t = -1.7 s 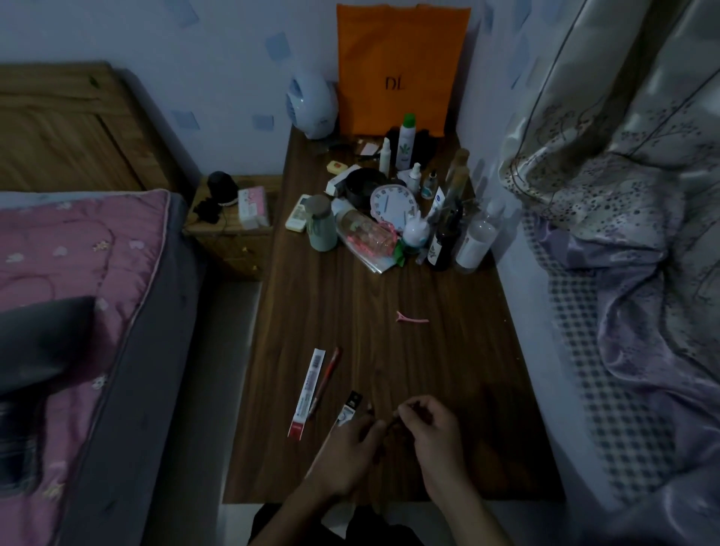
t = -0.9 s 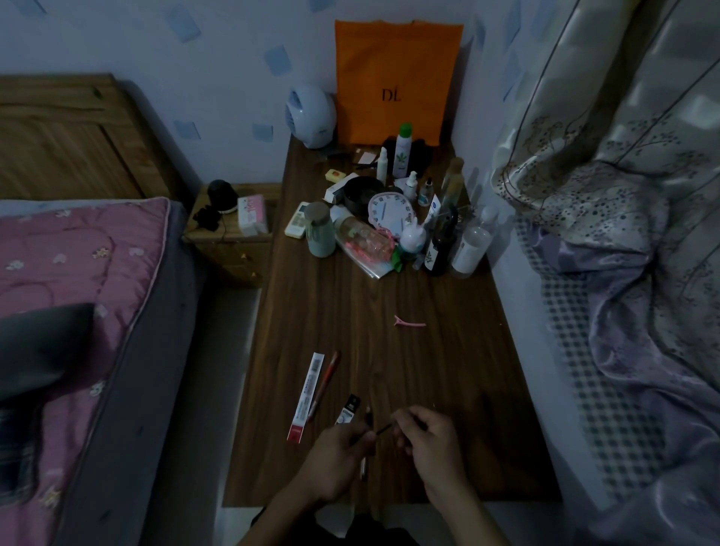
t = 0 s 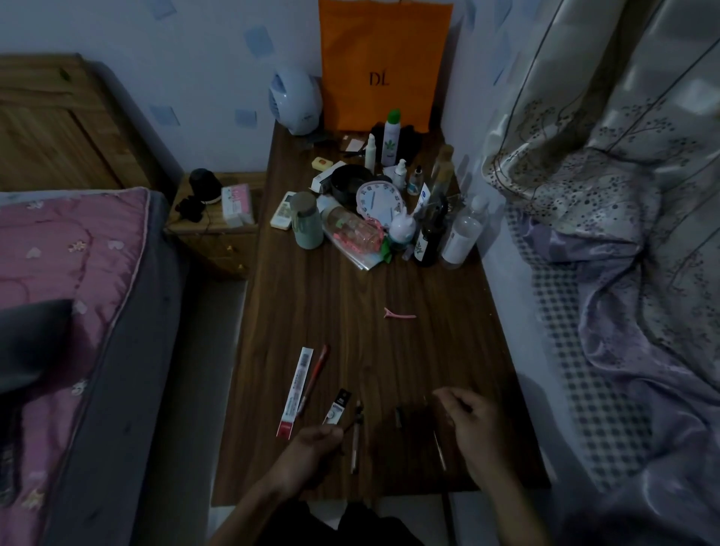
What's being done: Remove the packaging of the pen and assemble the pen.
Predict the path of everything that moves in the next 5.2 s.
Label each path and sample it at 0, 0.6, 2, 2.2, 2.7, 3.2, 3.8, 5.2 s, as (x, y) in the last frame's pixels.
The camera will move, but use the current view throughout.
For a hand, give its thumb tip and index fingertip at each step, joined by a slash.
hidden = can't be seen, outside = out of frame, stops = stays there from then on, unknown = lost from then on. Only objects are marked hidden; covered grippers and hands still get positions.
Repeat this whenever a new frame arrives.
black pen barrel: (357, 437) (357, 437) (357, 437) (357, 437) (357, 437) (360, 409) (387, 419) (395, 436)
thin pen refill: (347, 428) (351, 411) (355, 419) (370, 424) (388, 427) (436, 414) (444, 374) (432, 361)
left hand: (342, 430)/(341, 453) (346, 412)/(357, 430) (356, 425)/(369, 442) (367, 426)/(380, 444) (377, 429)/(388, 440) (360, 424)/(355, 414) (390, 414)/(392, 436) (397, 406)/(401, 432)
right hand: (439, 390)/(434, 388) (427, 430)/(423, 422) (443, 426)/(444, 412) (407, 419)/(404, 418) (411, 400)/(397, 412) (447, 378)/(430, 393) (461, 339)/(442, 347) (444, 330)/(421, 345)

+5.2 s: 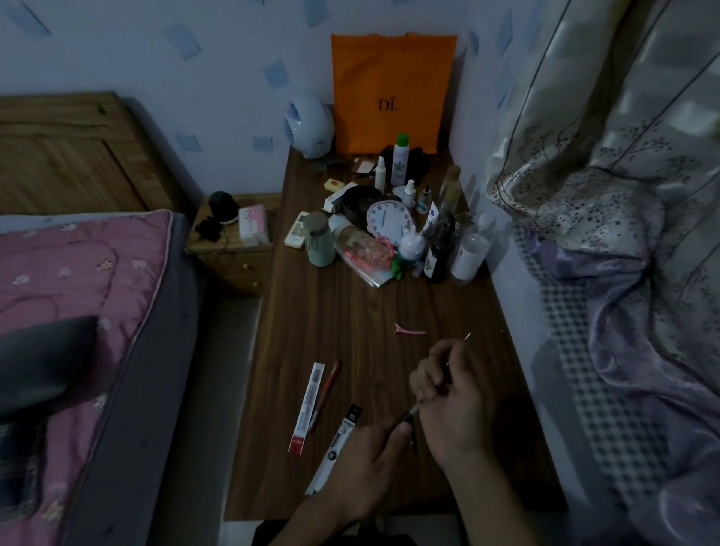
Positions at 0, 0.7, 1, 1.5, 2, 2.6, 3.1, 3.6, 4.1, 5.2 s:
black pen barrel: (394, 428) (381, 416) (375, 413) (369, 414) (364, 418) (369, 412) (370, 412) (366, 417) (360, 425) (361, 432)
thin pen refill: (439, 374) (398, 393) (395, 393) (386, 401) (375, 408) (381, 413) (384, 405) (389, 400) (387, 409) hidden
small metal pen tip cone: hidden hidden hidden hidden hidden (424, 423) (417, 402) (404, 389) (392, 403) (387, 413)
left hand: (405, 419)/(410, 445) (389, 411)/(397, 434) (391, 409)/(409, 415) (381, 412)/(399, 423) (369, 419)/(374, 445) (377, 424)/(382, 449) (379, 417)/(389, 437) (382, 411)/(377, 440) (384, 416)/(382, 448) (387, 419)/(388, 450)
right hand: (450, 344)/(428, 358) (396, 390)/(393, 384) (391, 397)/(387, 395) (439, 391)/(432, 384) (433, 430)/(430, 422) (428, 427)/(424, 435) (414, 403)/(414, 398) (406, 390)/(403, 383) (396, 400)/(390, 395) (386, 404)/(392, 411)

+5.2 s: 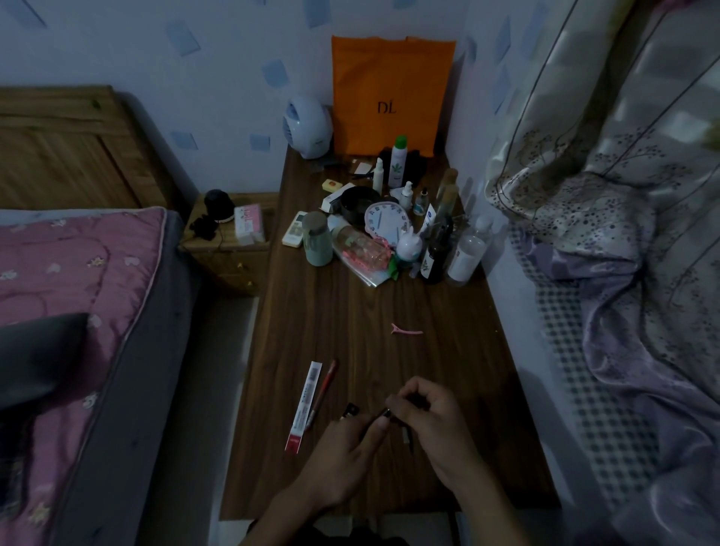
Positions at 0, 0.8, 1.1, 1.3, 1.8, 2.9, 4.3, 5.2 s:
black pen barrel: (372, 423) (370, 418) (365, 414) (361, 416) (342, 420) (354, 441) (355, 423) (362, 418)
dark translucent pen cap: (405, 433) hidden hidden hidden (408, 424) (393, 397) (370, 395) (377, 395)
small metal pen tip cone: (388, 410) (386, 399) (381, 396) (374, 398) (357, 399) (374, 415) hidden hidden
left hand: (388, 415)/(389, 447) (379, 412)/(395, 433) (376, 412)/(382, 427) (373, 408)/(375, 426) (354, 411)/(353, 446) (369, 436)/(367, 465) (370, 418)/(363, 447) (365, 420)/(369, 441)
right hand: (387, 400)/(393, 408) (384, 397)/(375, 395) (382, 396)/(372, 397) (375, 393)/(371, 390) (402, 420)/(402, 422) (386, 398)/(389, 394) (370, 389)/(362, 379) (427, 407)/(421, 404)

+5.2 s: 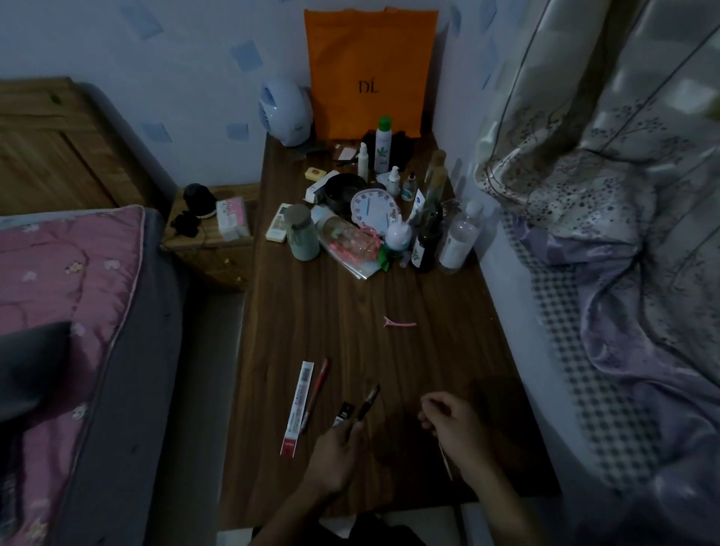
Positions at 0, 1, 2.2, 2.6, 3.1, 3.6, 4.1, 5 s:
black pen barrel: (356, 421) (371, 431) (371, 446) stops
thin pen refill: (443, 455) (440, 438) (463, 447) (447, 427) (428, 419) (413, 408) (386, 413) (381, 413)
dark translucent pen cap: (370, 396) (380, 407) stops
left hand: (360, 422)/(365, 443) (374, 436)/(364, 432) (430, 436)/(425, 435) (419, 413)/(421, 407) (377, 395)/(380, 389) (367, 400)/(376, 386) (350, 395)/(362, 394) (353, 393)/(366, 397)
right hand: (423, 404)/(416, 402) (439, 447)/(442, 446) (463, 461)/(459, 449) (449, 440)/(446, 435) (429, 422)/(413, 412) (408, 411)/(390, 394) (390, 412)/(368, 411) (386, 411)/(370, 382)

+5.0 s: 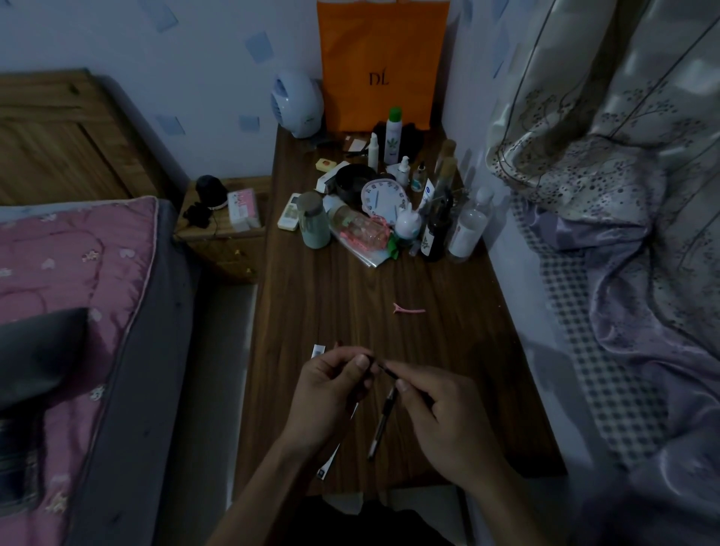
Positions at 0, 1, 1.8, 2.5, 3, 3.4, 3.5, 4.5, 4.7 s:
black and white refill package: (332, 457) (332, 457) (344, 415) (359, 380) (376, 370) (400, 386) (396, 392) (395, 386) (396, 380)
thin pen refill: (396, 378) (400, 377) (439, 389) (439, 388) (435, 374) (430, 370) (433, 368) (494, 340) (484, 344)
left hand: (369, 360)/(381, 363) (374, 363)/(384, 363) (345, 423)/(341, 405) (364, 378)/(369, 381) (373, 392)/(375, 424) (400, 381)/(403, 372) (405, 397)/(412, 394) (399, 377)/(400, 389) (398, 373)/(399, 383)
right hand: (400, 378)/(384, 352) (400, 376)/(383, 371) (432, 375)/(419, 373) (419, 378)/(415, 382) (408, 386)/(409, 382) (406, 399)/(409, 393) (402, 396)/(414, 391) (482, 336)/(454, 330) (483, 330)/(454, 344)

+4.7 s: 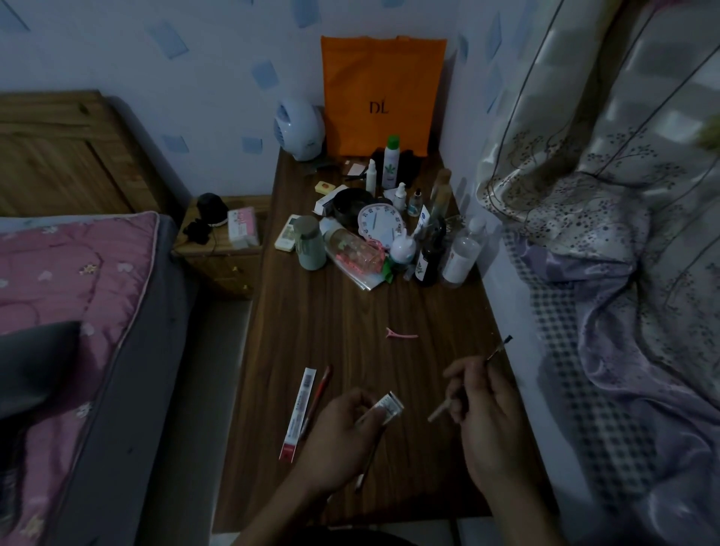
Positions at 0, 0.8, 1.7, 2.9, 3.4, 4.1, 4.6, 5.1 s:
black and white refill package: (382, 412) (385, 419) (379, 431) (371, 436) (376, 433) (384, 420) (395, 416) (391, 407)
thin pen refill: (469, 379) (448, 387) (436, 394) (402, 417) (398, 415) (396, 412) hidden hidden
left hand: (384, 405)/(385, 416) (390, 413)/(389, 425) (386, 426)/(390, 430) (380, 435)/(383, 451) (385, 432)/(388, 447) (391, 422)/(395, 434) (399, 417)/(402, 423) (395, 408)/(405, 410)
right hand: (469, 365)/(440, 379) (443, 382)/(438, 376) (426, 386)/(426, 379) (402, 415)/(402, 396) (406, 421)/(411, 395) (406, 417)/(396, 414) (415, 402)/(404, 402) (411, 398)/(397, 390)

